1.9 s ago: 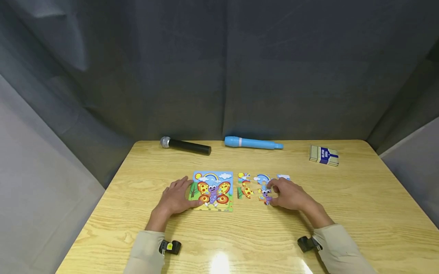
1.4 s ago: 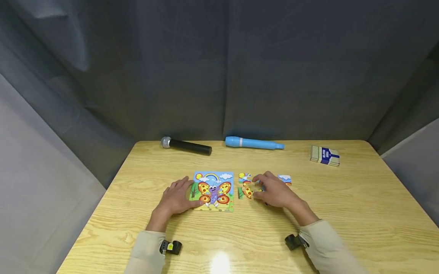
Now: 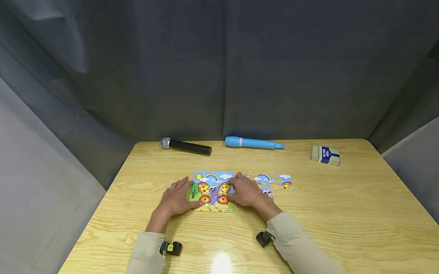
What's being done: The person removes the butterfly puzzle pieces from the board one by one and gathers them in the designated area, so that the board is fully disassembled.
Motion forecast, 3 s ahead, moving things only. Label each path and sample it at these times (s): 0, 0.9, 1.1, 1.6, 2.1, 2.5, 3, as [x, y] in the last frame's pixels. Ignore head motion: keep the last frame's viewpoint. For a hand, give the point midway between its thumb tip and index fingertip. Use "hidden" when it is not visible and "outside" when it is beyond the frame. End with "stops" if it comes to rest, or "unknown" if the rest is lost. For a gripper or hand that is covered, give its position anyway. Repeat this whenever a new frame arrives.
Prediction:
puzzle piece with yellow spotted upper wing: [224, 190] [224, 189] [224, 188] [224, 187] [225, 187] [225, 187] [237, 185]
right hand: [232, 189] [231, 189] [231, 189] [231, 188] [231, 187] [231, 186] [244, 182]

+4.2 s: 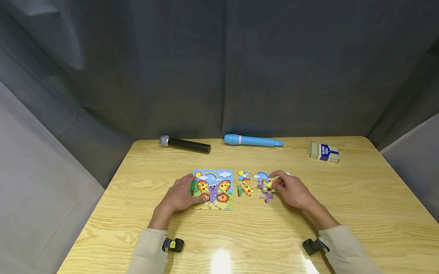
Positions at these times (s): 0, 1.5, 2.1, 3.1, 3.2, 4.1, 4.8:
puzzle piece with yellow spotted upper wing: [269, 184] hidden [288, 193] stops
right hand: [276, 179] [279, 186] [253, 187] [217, 196] [215, 197] [210, 198] [210, 197]

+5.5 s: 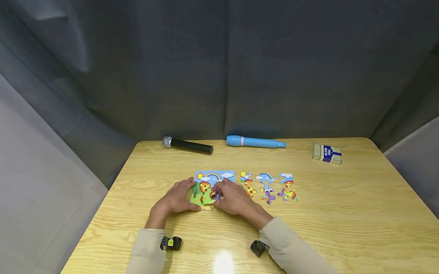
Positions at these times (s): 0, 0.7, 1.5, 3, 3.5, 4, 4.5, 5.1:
green corner puzzle piece with orange wing edge: [209, 199] [226, 200] [243, 207] hidden hidden hidden hidden hidden
right hand: [220, 196] [236, 199] [253, 205] [235, 198] [224, 197] stops

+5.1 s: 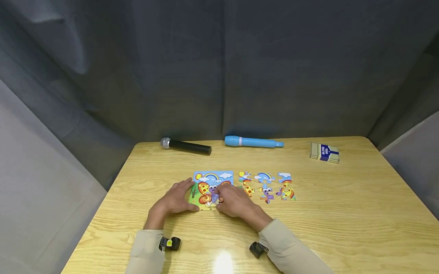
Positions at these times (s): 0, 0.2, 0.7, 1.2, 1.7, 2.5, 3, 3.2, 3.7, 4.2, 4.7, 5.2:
puzzle piece with purple butterfly body and feet: [212, 199] [215, 200] [231, 199] [240, 200] [252, 203] [265, 210] stops
right hand: [223, 198] [227, 197] [239, 196] [249, 197] [260, 201] [274, 209] [275, 210] [267, 204] [248, 196] [235, 197] [232, 201] [233, 197]

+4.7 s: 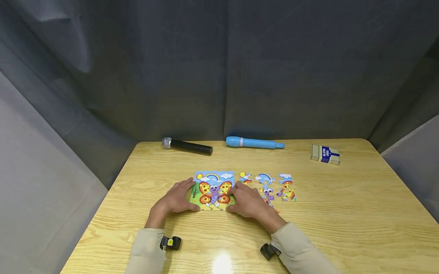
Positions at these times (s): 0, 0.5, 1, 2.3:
corner puzzle piece with orange lower wing: [225, 202] [225, 200] [230, 198] [282, 205]
right hand: [233, 201] [234, 197] [239, 190] [286, 197]

